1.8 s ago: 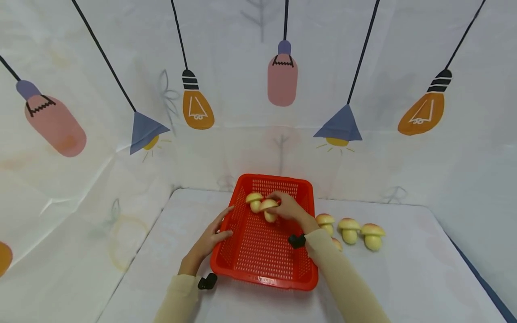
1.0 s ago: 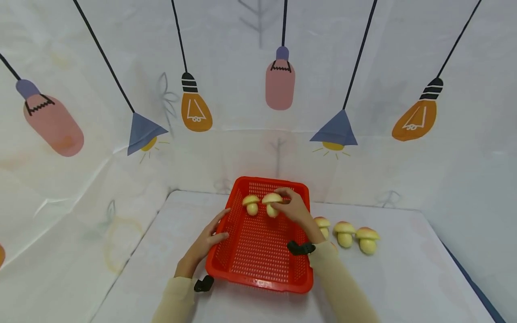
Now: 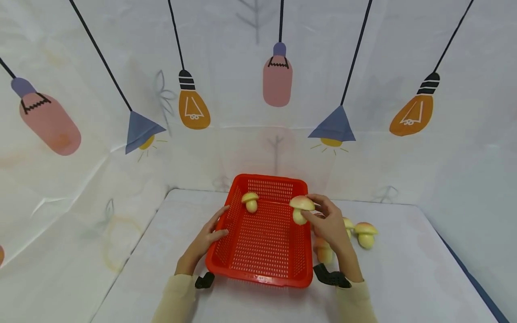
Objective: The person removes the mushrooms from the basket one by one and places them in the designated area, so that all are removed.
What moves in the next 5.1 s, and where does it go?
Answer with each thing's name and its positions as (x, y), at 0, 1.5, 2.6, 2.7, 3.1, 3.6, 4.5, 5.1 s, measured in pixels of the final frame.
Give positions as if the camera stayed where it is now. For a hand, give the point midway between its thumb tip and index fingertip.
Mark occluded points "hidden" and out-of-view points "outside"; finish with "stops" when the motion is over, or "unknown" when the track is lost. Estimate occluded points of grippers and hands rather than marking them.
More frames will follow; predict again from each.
yellow toy mushroom with reddish cap: (301, 209) (350, 249) (347, 253) stops
right hand: (307, 206) (355, 246) (356, 251) (356, 251) (360, 250) (361, 237) (309, 210) (262, 190)

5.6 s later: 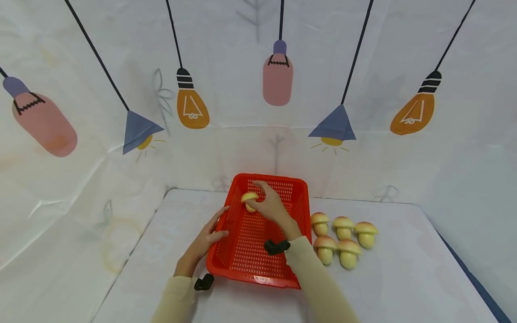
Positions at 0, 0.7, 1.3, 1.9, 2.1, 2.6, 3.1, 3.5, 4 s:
yellow toy mushroom with reddish cap: (250, 201) (250, 201) (249, 202) (248, 207) (248, 209) (246, 212) stops
right hand: (250, 193) (250, 199) (250, 200) (245, 203) (245, 205) (244, 209) stops

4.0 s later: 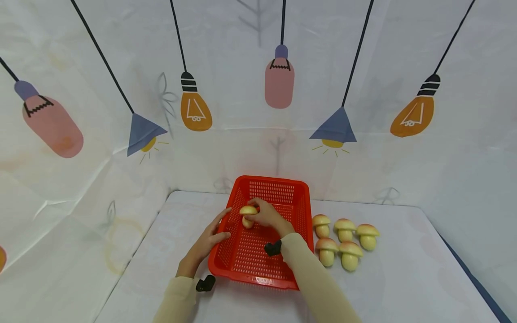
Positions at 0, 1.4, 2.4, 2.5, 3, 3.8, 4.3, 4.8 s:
yellow toy mushroom with reddish cap: (248, 216) (250, 211) (253, 208) (254, 208) (259, 213) (288, 218) (308, 218) (326, 222)
right hand: (246, 213) (249, 208) (253, 204) (253, 204) (258, 209) (290, 214) (311, 215) (332, 219)

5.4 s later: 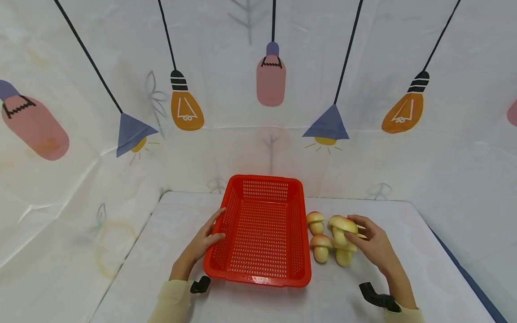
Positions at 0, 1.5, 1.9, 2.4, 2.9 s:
yellow toy mushroom with reddish cap: (342, 229) (363, 246) (368, 250) (370, 254) (368, 255)
right hand: (349, 227) (368, 244) (373, 246) (376, 251) (374, 251)

